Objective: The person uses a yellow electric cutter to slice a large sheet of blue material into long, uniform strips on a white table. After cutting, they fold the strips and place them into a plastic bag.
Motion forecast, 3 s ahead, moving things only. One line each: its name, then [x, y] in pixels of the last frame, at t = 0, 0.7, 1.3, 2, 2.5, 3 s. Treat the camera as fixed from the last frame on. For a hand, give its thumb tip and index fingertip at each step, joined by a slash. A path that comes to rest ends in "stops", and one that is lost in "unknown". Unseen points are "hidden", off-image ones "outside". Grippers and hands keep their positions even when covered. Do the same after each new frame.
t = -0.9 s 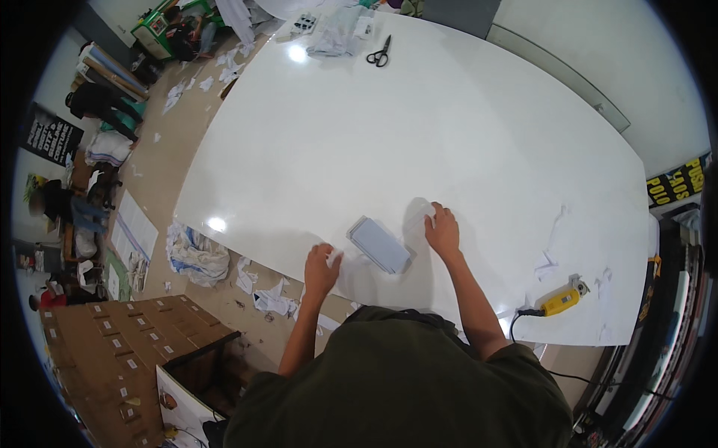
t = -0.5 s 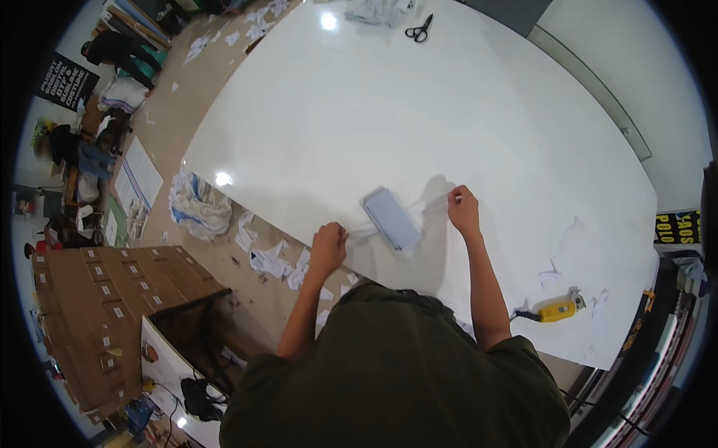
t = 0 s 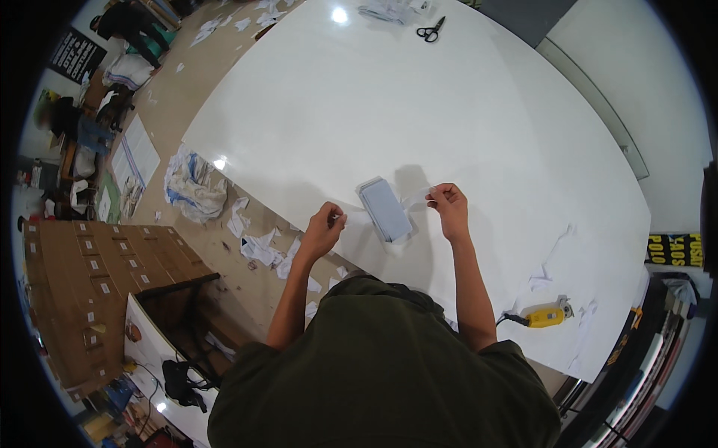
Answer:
left hand: [345, 217]/[339, 215] [378, 196]/[377, 185] [387, 206]/[386, 204] [387, 215]/[383, 208] [387, 218]/[379, 214] [380, 218]/[375, 220]
right hand: [434, 191]/[433, 189] [388, 210]/[387, 210] [390, 204]/[388, 200] [390, 198]/[394, 196] [388, 203]/[393, 210] [394, 201]/[395, 201]

